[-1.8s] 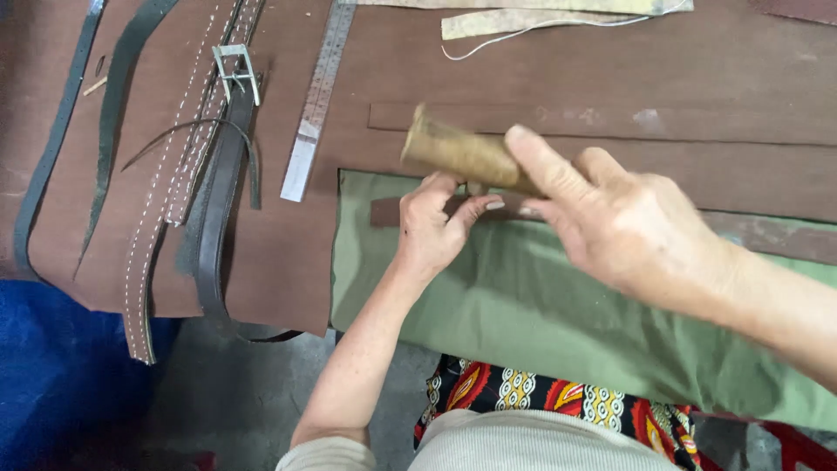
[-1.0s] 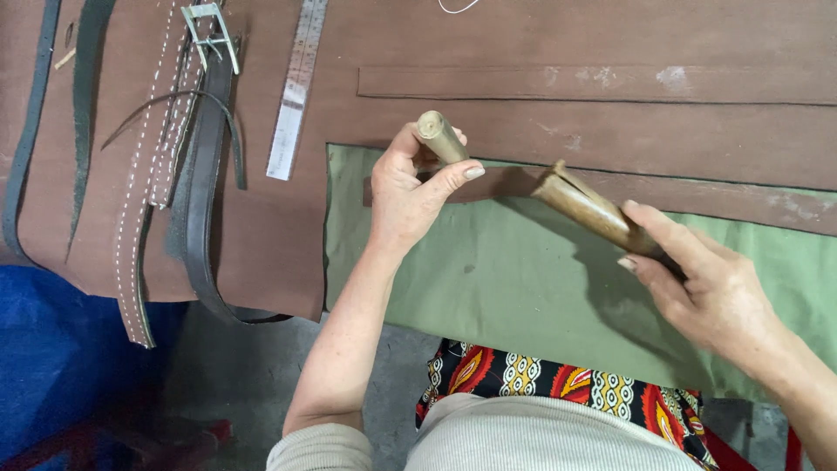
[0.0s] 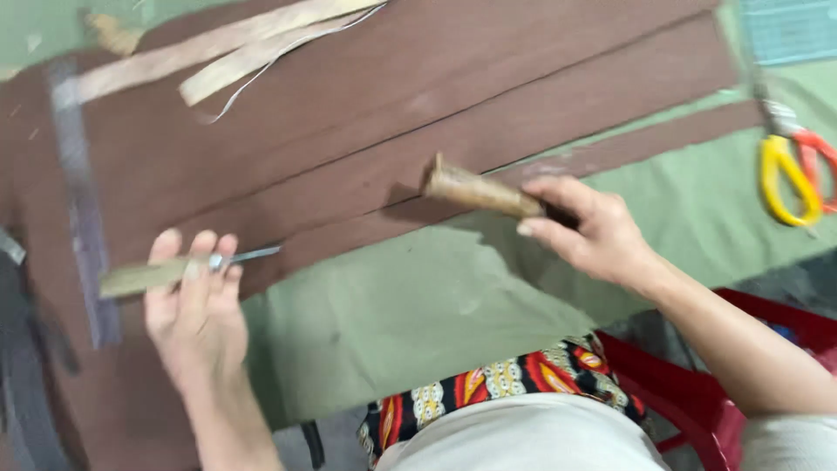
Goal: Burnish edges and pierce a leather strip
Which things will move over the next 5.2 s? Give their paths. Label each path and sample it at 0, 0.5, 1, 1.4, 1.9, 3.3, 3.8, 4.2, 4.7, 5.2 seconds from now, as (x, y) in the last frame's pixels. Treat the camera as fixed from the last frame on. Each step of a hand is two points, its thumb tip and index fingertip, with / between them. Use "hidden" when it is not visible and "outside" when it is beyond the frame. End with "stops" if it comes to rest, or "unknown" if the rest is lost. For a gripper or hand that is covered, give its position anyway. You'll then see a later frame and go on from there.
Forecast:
wooden mallet: (497, 196) (631, 48) (739, 106) (739, 106) (739, 106) (739, 106) (739, 106) (739, 106) hidden hidden
wooden-handled awl: (177, 271) (299, 313) (484, 320) (641, 281) (770, 299) hidden (611, 249) (582, 267) (793, 277) (639, 300)
long brown leather strip: (530, 171) (530, 171) (530, 171) (567, 306) (555, 276) (668, 223) (668, 223) (668, 223) (616, 233) (587, 223)
white thread: (275, 60) (275, 60) (275, 60) (275, 60) (275, 60) (275, 60) (460, 77) (553, 136) (685, 140) (631, 121)
left hand: (201, 260)/(172, 237) (326, 313)/(308, 291) (476, 332)/(475, 305) (481, 329)/(473, 288) (426, 294)/(432, 277) (393, 190)/(389, 174) (372, 157)/(377, 161) (533, 275)/(534, 269) (438, 235)/(433, 223) (448, 243)/(436, 240)
right hand: (525, 231)/(528, 190) (636, 87)/(650, 70) (498, 353)/(473, 285) (657, 300)/(664, 261) (748, 266)/(737, 267) unknown

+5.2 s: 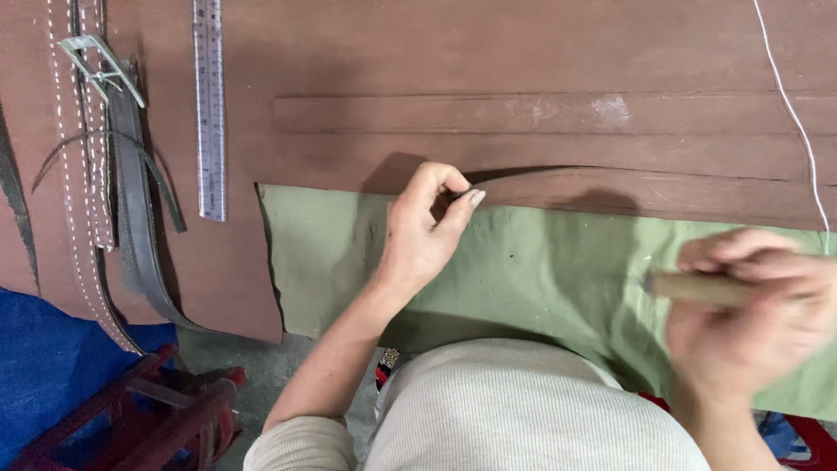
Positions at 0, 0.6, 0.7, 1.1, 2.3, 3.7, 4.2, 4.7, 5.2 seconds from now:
wooden-handled awl: (693, 288) (669, 344) (673, 344) (536, 258) (535, 248) (545, 249) (540, 249) (548, 243) (544, 254)
left hand: (477, 198)/(463, 193) (488, 207)/(482, 192) (486, 205)/(481, 185) (485, 208)/(474, 181) (488, 211)/(472, 174) (479, 192)/(485, 180) (480, 194)/(475, 184) (479, 198)/(476, 196) (480, 207)/(472, 196)
right hand: (798, 284)/(762, 280) (664, 372)/(662, 331) (669, 368)/(655, 330) (537, 273)/(522, 239) (535, 256)/(513, 234) (537, 265)/(535, 227) (552, 258)/(531, 234) (549, 261)/(548, 229) (555, 267)/(534, 236)

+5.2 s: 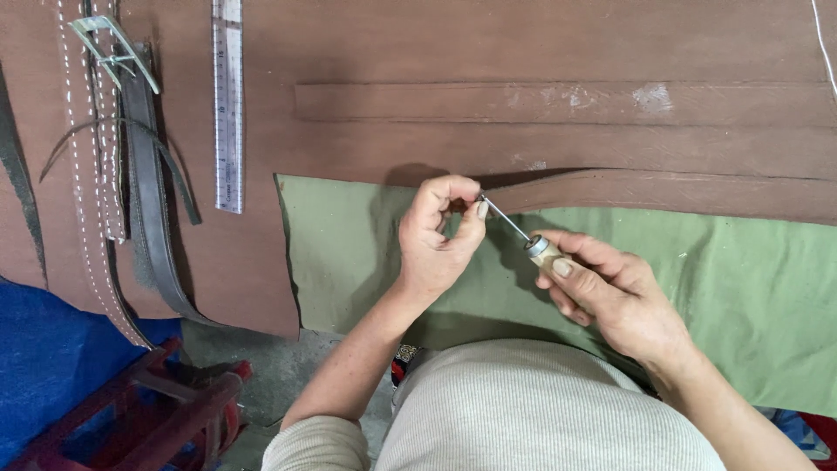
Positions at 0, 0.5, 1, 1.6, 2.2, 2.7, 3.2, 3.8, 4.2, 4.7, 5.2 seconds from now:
long brown leather strip: (667, 191) (665, 192) (666, 192) (674, 200) (691, 203) (691, 207) (686, 207) (671, 204) (672, 206) (672, 206) (685, 209)
left hand: (480, 206)/(472, 195) (480, 206)/(481, 192) (479, 202)/(478, 194) (474, 200)/(484, 199) (501, 197)/(506, 175) (494, 196)/(504, 182) (482, 200)/(481, 186) (462, 196)/(471, 191) (460, 198)/(472, 196) (461, 199)/(472, 197) (474, 196)/(474, 176)
right hand: (555, 267)/(534, 235) (555, 279)/(540, 239) (547, 276)/(552, 239) (548, 277)/(534, 248) (570, 269)/(548, 237) (556, 280)/(567, 245) (556, 279)/(556, 241) (539, 264)/(539, 241) (549, 260)/(534, 240) (539, 269)/(537, 240) (563, 258)/(546, 233)

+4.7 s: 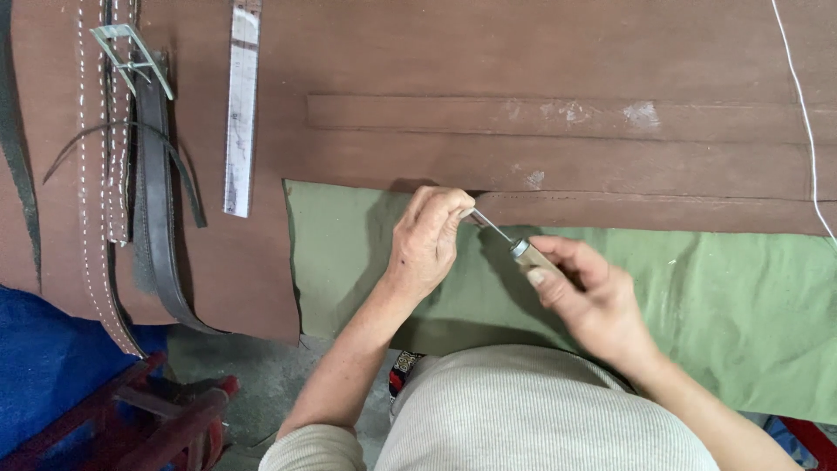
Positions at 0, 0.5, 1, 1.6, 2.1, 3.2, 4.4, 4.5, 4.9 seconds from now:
wooden-handled awl: (530, 258) (539, 256) (563, 244) (553, 238) (524, 250) (551, 245) stops
long brown leather strip: (660, 213) (673, 215) (685, 223) (671, 219) (655, 214) (651, 216) (660, 221) (672, 223) (664, 225)
left hand: (463, 206)/(474, 203) (475, 203)/(476, 183) (506, 199)/(500, 171) (477, 202)/(468, 178) (461, 207)/(449, 187) (467, 222)/(459, 229) (459, 225)/(460, 230) stops
right hand: (537, 274)/(534, 247) (560, 263)/(543, 239) (568, 267)/(585, 242) (573, 266)/(586, 238) (550, 254)/(528, 247) (569, 249)/(559, 252) (566, 263)/(556, 237) (572, 245)/(552, 242) (562, 262)/(550, 240)

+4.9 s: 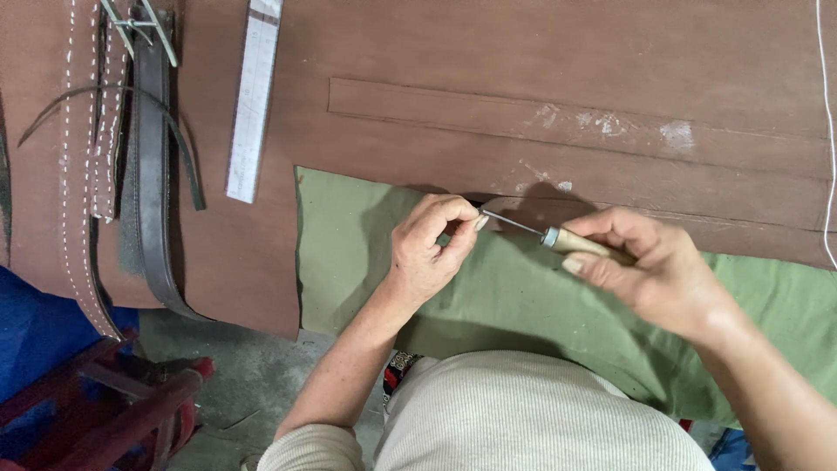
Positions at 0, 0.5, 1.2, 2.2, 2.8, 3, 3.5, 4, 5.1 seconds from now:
wooden-handled awl: (564, 241) (560, 244) (557, 244) (548, 255) (550, 252) (549, 254) (541, 254) (544, 257) (537, 253)
long brown leather strip: (687, 234) (688, 234) (673, 231) (674, 228) (673, 229) (675, 229) (672, 229) stops
left hand: (470, 217)/(472, 221) (472, 214)/(474, 218) (476, 214)/(475, 217) (477, 209)/(477, 209) (478, 215)/(478, 219) (475, 216)/(476, 220) (472, 216)/(474, 219) (485, 215)/(474, 195) (474, 208)/(483, 199)
right hand: (574, 264)/(563, 241) (570, 262)/(559, 247) (556, 266)/(561, 235) (557, 272)/(548, 245) (575, 272)/(549, 254) (570, 270)/(547, 253) (551, 270)/(540, 254) (561, 268)/(541, 239) (537, 272)/(534, 239)

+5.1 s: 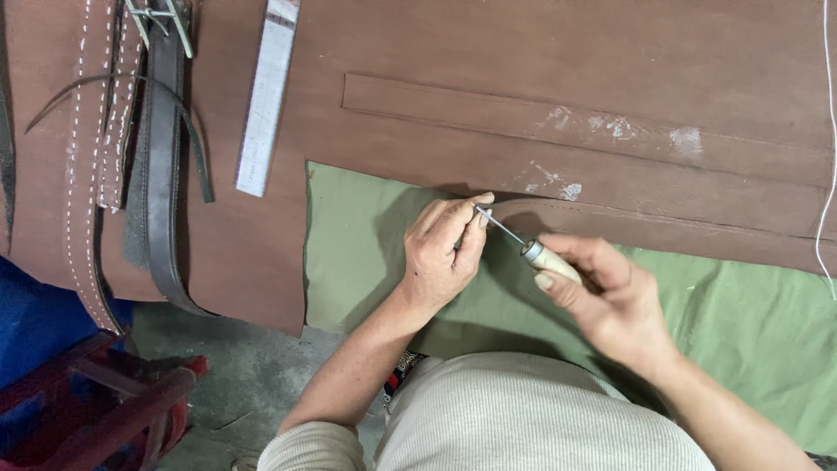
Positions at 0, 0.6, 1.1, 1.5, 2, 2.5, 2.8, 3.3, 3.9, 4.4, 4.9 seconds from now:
wooden-handled awl: (543, 259) (532, 257) (534, 257) (542, 254) (550, 252) (549, 246) (587, 214) (601, 145) (602, 143) (605, 139) (621, 141)
long brown leather strip: (674, 234) (672, 230) (671, 232) (665, 231) (662, 231) (690, 229) (782, 256) (759, 247) (752, 246) (753, 244) (757, 241)
left hand: (482, 213)/(491, 203) (477, 210)/(488, 196) (480, 211)/(471, 201) (478, 211)/(469, 203) (477, 211)/(474, 209) (483, 197)/(480, 191) (532, 144)/(538, 122) (578, 48)/(590, 19) (581, 61)/(585, 28) (581, 57)/(587, 26) (583, 55)/(588, 23)
right hand: (542, 277)/(540, 245) (526, 276)/(529, 249) (550, 266)/(538, 240) (556, 269)/(551, 238) (550, 270)/(551, 241) (562, 258)/(551, 228) (598, 235)/(596, 188) (621, 138)/(594, 120) (619, 136)/(591, 132) (620, 134)/(593, 131) (618, 151)/(618, 124)

